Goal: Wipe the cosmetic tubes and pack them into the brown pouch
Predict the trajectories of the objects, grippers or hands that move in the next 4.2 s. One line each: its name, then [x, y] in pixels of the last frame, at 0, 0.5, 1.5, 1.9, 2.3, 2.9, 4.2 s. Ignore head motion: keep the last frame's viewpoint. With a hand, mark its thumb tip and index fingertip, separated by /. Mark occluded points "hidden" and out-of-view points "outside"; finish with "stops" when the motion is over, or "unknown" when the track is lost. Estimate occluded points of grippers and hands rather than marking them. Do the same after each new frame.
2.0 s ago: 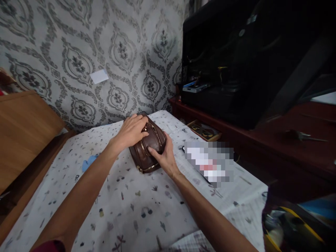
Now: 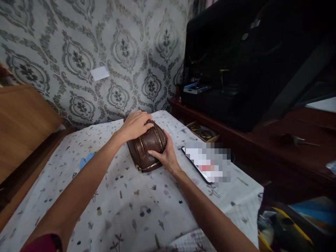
left hand: [151, 123]/[148, 126] [158, 130]/[155, 135] [139, 135]/[137, 141] [141, 140]/[143, 140] [156, 131]/[155, 133] [156, 127]/[155, 131] [139, 142]/[139, 145]
right hand: [148, 150]/[163, 130] [148, 151]/[163, 129] [148, 151]/[162, 129] [149, 152]/[162, 129] [157, 148]/[160, 128] [157, 148]/[161, 128] [149, 152]/[161, 127]

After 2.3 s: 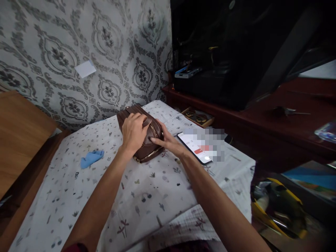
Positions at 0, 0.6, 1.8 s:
left hand: [148, 121]/[147, 124] [148, 118]/[147, 122] [132, 134]/[132, 138]
right hand: [151, 138]/[153, 118] [150, 138]/[153, 118] [143, 143]/[154, 117]

